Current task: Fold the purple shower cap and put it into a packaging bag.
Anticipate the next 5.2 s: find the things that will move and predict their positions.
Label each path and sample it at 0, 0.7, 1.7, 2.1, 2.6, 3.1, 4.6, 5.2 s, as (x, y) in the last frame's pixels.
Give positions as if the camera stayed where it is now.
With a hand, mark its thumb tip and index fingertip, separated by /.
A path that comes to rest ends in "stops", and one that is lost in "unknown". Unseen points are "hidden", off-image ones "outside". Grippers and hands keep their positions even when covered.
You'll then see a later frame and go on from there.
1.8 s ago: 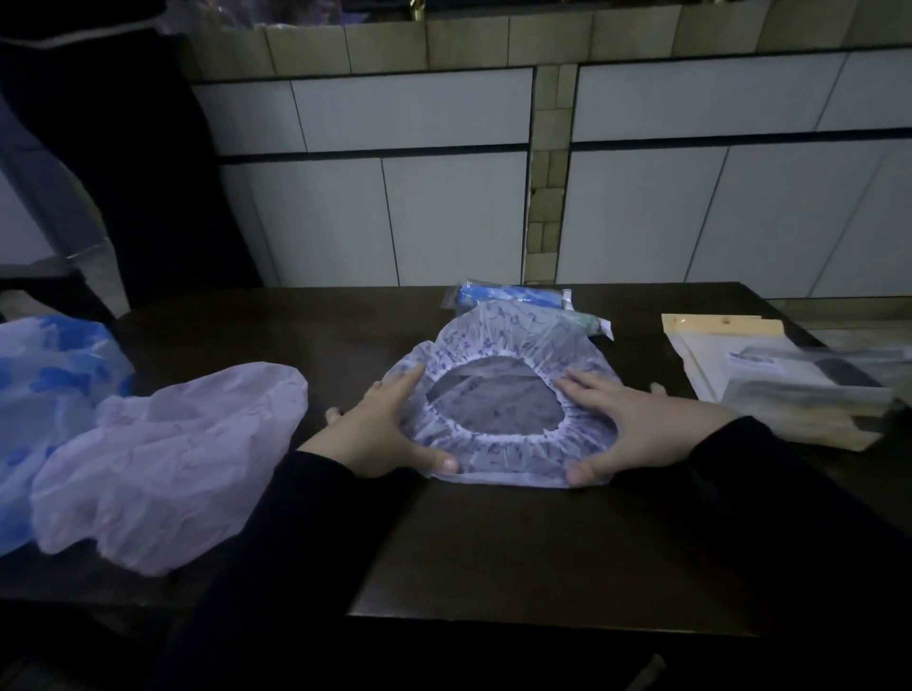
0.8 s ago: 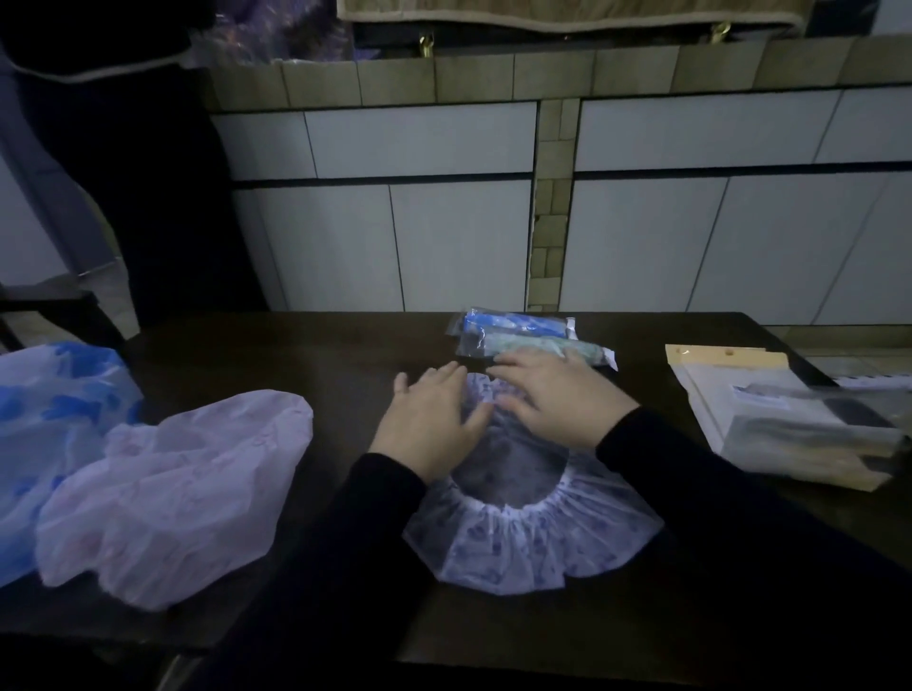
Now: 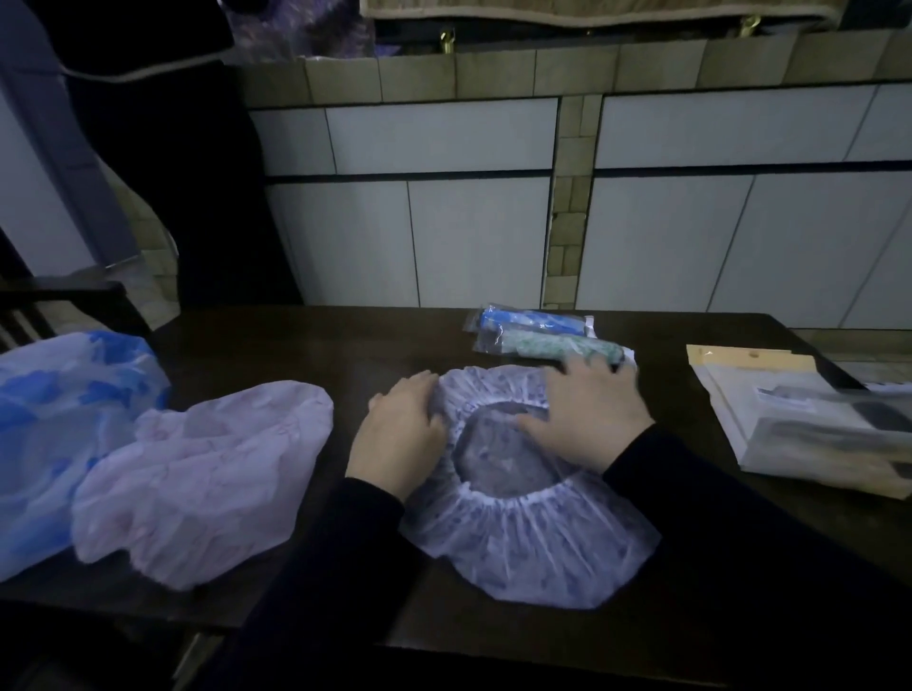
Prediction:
purple patterned shower cap: (520, 484) (541, 486) (538, 461) (542, 466) (537, 442) (537, 434) (525, 434) (523, 441)
left hand: (427, 407)/(439, 373) (491, 427)/(436, 388) (548, 534)/(492, 415) (498, 560)/(489, 510) (473, 477)/(477, 488) (458, 406)/(447, 424) (532, 463)/(514, 402) (503, 463)/(499, 422)
right hand: (505, 408)/(540, 367) (500, 407)/(534, 370) (578, 536)/(575, 431) (631, 570)/(599, 497) (624, 542)/(601, 493) (609, 408)/(617, 423) (557, 431)/(542, 392) (537, 441)/(519, 394)

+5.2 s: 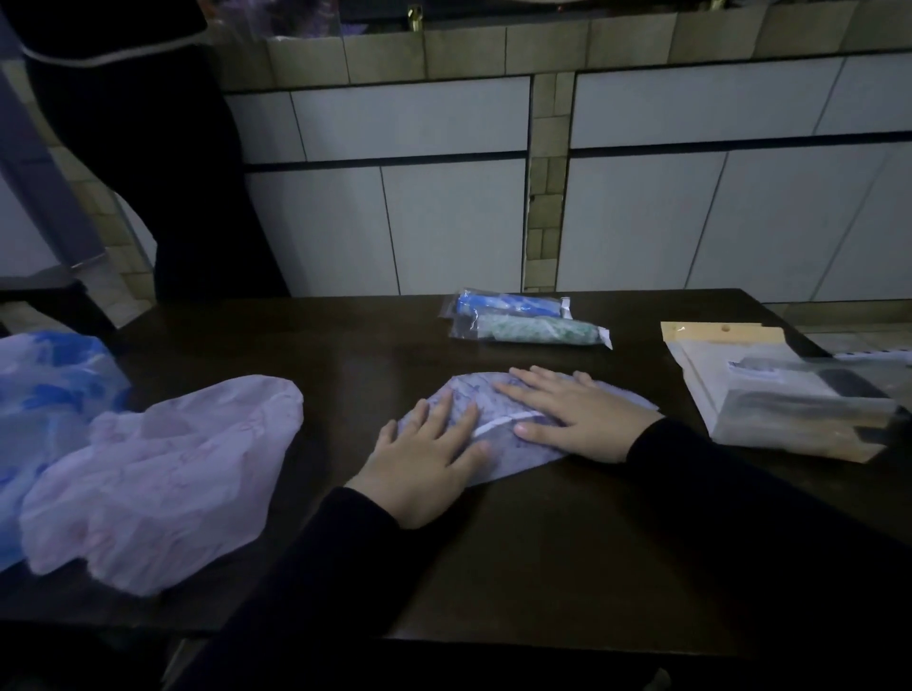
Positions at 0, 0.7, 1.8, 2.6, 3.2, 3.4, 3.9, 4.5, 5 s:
purple patterned shower cap: (499, 425) (503, 471) (475, 461) (471, 458) (470, 447) (470, 448) (473, 450) (472, 435) (470, 432)
left hand: (479, 447)/(476, 407) (516, 510)/(487, 423) (479, 578)/(486, 523) (480, 545)/(477, 539) (469, 521)/(473, 507) (467, 518)/(480, 511) (464, 556)/(477, 508) (455, 482)/(446, 507) (455, 491)/(465, 488)
right hand: (513, 424)/(495, 377) (507, 452)/(512, 388) (547, 551)/(517, 528) (517, 525)/(524, 524) (510, 496)/(537, 517) (510, 511)/(522, 498) (519, 527)/(507, 513) (503, 471)/(516, 489) (506, 478)/(526, 463)

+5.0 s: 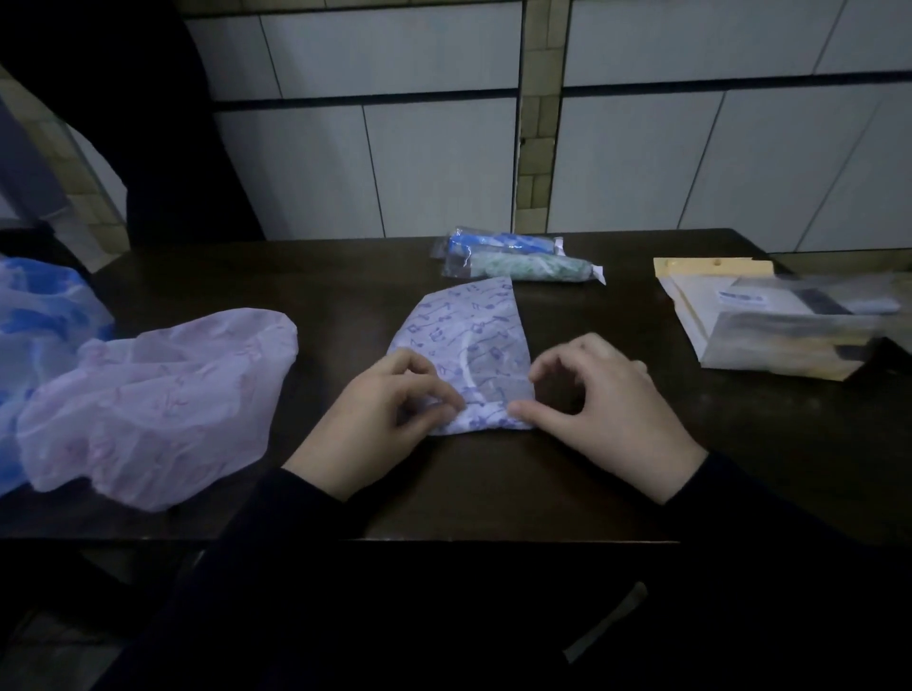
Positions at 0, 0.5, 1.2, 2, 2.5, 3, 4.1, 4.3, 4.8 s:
left hand: (454, 413)/(463, 410) (462, 439)/(462, 412) (458, 380)/(447, 386) (456, 401)/(460, 375) (461, 393)/(451, 405) (457, 394)/(456, 386) (450, 384)/(439, 389) (453, 384)/(443, 377) (468, 400)/(458, 375)
right hand: (504, 397)/(523, 385) (506, 434)/(507, 410) (497, 364)/(512, 379) (501, 386)/(489, 376) (509, 385)/(519, 401) (510, 386)/(503, 385) (516, 368)/(524, 393) (513, 368)/(521, 380) (502, 398)/(497, 370)

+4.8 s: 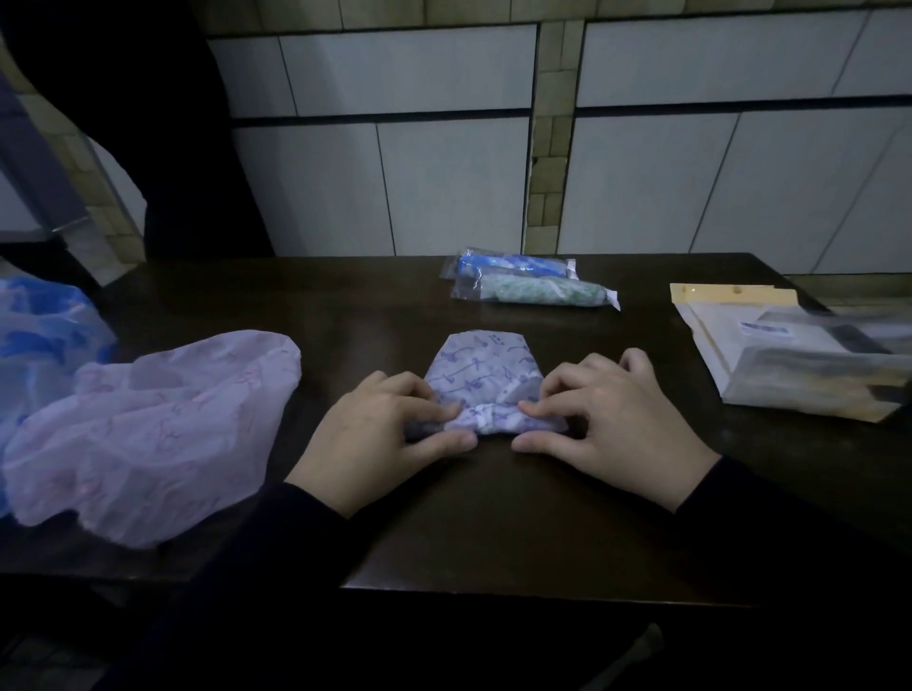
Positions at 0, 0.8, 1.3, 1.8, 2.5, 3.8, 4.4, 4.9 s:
purple patterned shower cap: (484, 390) (487, 389) (489, 381) (489, 375) (499, 390) (508, 391) stops
left hand: (475, 436)/(465, 406) (462, 422)/(466, 410) (463, 387)/(451, 400) (442, 381)/(471, 378) (477, 416)/(485, 403) (488, 411)/(484, 395) (490, 392)/(484, 382) (512, 418)/(487, 384)
right hand: (512, 435)/(506, 402) (520, 417)/(515, 410) (509, 385)/(516, 387) (516, 378)/(493, 376) (525, 414)/(514, 401) (520, 400)/(513, 379) (525, 377)/(531, 369) (527, 401)/(518, 363)

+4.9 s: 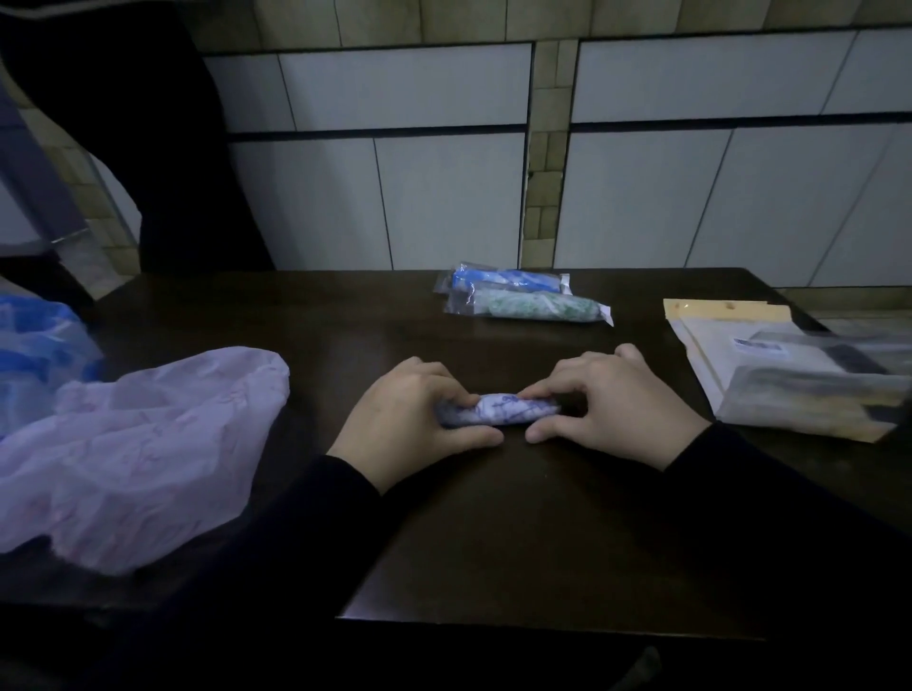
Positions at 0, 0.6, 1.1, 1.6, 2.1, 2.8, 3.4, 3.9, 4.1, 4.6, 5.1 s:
purple patterned shower cap: (497, 410) (504, 406) (536, 368) (578, 367) (566, 362) (564, 359) (518, 326) (586, 308) (611, 314) (603, 330) (524, 290)
white packaging bag with yellow header: (755, 355) (755, 355) (755, 355) (755, 355) (755, 355) (757, 329) (750, 172) (660, 335) (660, 350) (648, 323) (556, 270)
white packaging bag with yellow header: hidden hidden hidden hidden hidden outside outside outside outside (821, 387) (775, 380)
left hand: (502, 437)/(478, 402) (506, 423)/(500, 393) (526, 379)/(523, 362) (570, 381)/(565, 361) (559, 374)/(553, 355) (555, 372)/(556, 353) (517, 339)/(507, 320) (581, 322)/(584, 315) (601, 330)/(609, 327) (594, 340)/(589, 312) (515, 304)/(500, 282)
right hand: (518, 420)/(509, 380) (520, 402)/(511, 385) (631, 345)/(625, 318) (786, 343)/(786, 346) (787, 253)/(776, 294) (748, 338)/(808, 293) (734, 183)/(772, 60) (675, 295)/(694, 255) (680, 314)/(690, 272) (718, 411)/(701, 407) (752, 409)/(680, 389)

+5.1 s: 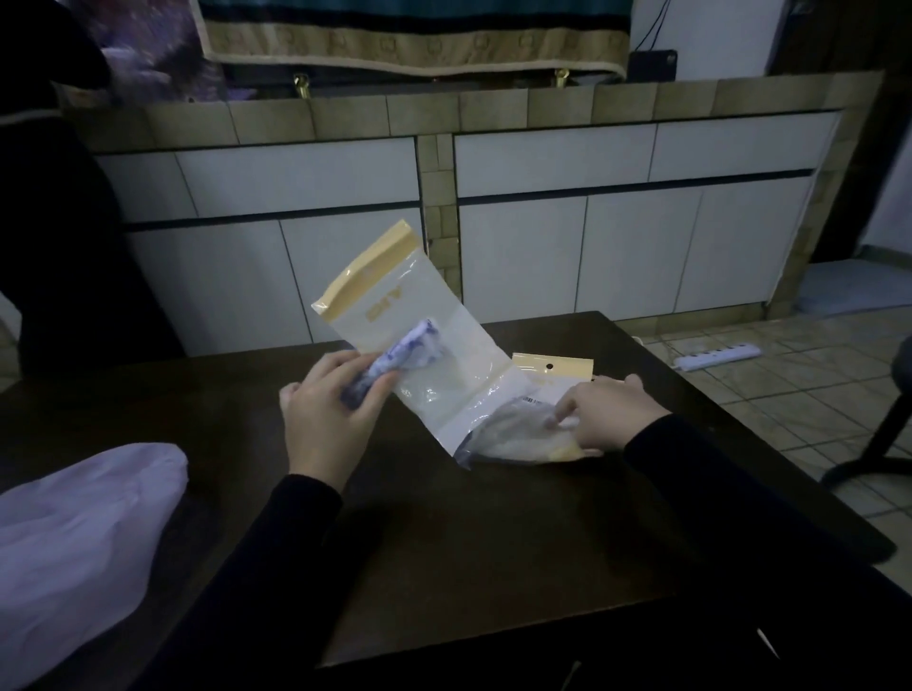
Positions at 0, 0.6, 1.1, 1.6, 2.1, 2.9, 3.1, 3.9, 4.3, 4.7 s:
purple patterned shower cap: (396, 359) (347, 364) (349, 417) (340, 442) (328, 459) (317, 457) (313, 459) (338, 453) (347, 450) (363, 448)
white packaging bag with yellow header: (416, 342) (368, 370) (360, 432) (358, 438) (405, 446) (417, 446) (418, 438) (417, 435) (417, 436) (409, 435)
white packaging bag with yellow header: (542, 413) (541, 418) (503, 426) stops
left hand: (389, 372)/(377, 355) (350, 378)/(342, 371) (348, 426)/(339, 427) (333, 453)/(324, 440) (318, 477)/(305, 463) (314, 468)/(297, 468) (310, 470)/(291, 465) (339, 452)/(336, 423) (335, 438)/(330, 430) (348, 441)/(346, 445)
right hand: (588, 429)/(540, 422) (568, 421)/(546, 421) (429, 430)/(408, 421) (361, 477)/(399, 458) (388, 469)/(379, 430) (372, 473)/(372, 434) (378, 464)/(379, 440) (375, 458)/(371, 429) (374, 454)/(370, 420) (370, 453)/(366, 416)

